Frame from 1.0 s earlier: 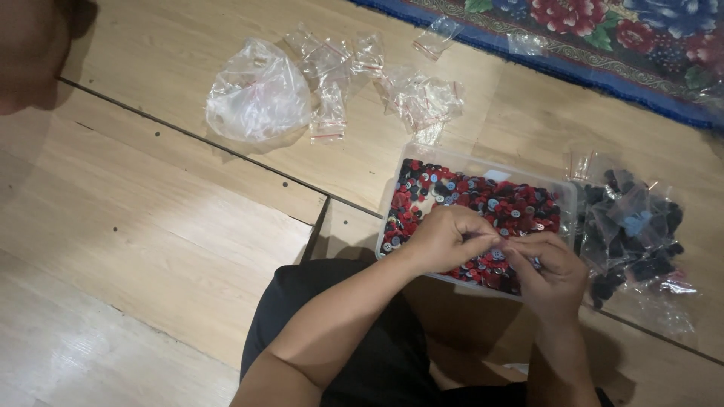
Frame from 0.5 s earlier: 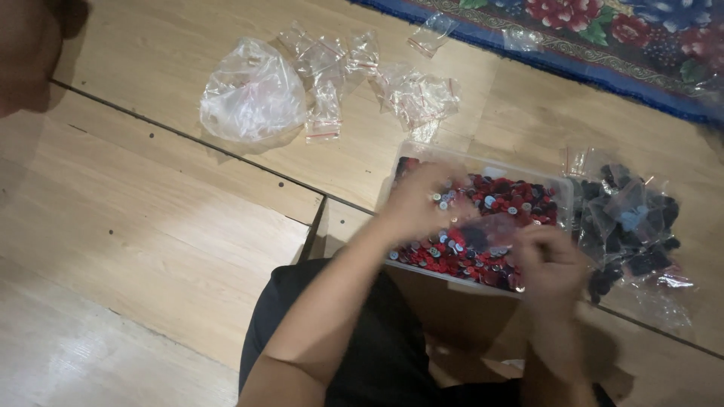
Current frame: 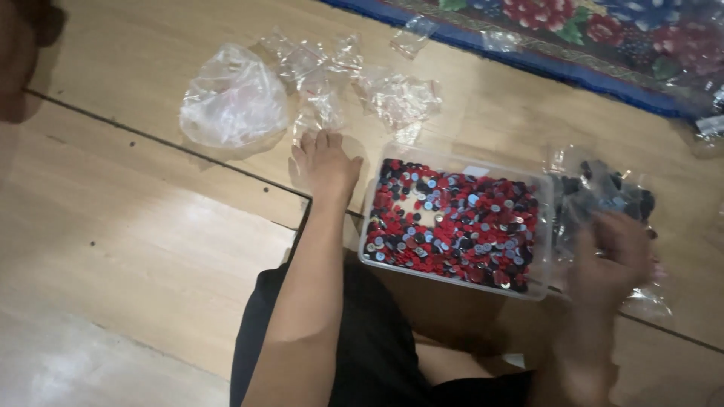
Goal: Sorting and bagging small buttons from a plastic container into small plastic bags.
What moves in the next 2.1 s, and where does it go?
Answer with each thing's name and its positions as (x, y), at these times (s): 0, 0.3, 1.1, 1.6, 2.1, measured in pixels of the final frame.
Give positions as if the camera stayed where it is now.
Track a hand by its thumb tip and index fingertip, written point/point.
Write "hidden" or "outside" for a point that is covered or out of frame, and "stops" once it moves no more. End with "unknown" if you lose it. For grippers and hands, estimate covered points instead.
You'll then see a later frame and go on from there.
small empty clear zip bag: (324, 112) (353, 115) (478, 208) (467, 237) (474, 242)
left hand: (357, 160)/(333, 138) (358, 144)/(353, 121) (446, 210)/(456, 185) (456, 239)/(451, 233) (469, 248)/(478, 218)
right hand: (589, 225)/(595, 218) (464, 247)/(462, 241) (489, 229)/(496, 218) (469, 235)/(467, 223) (471, 237)/(468, 233)

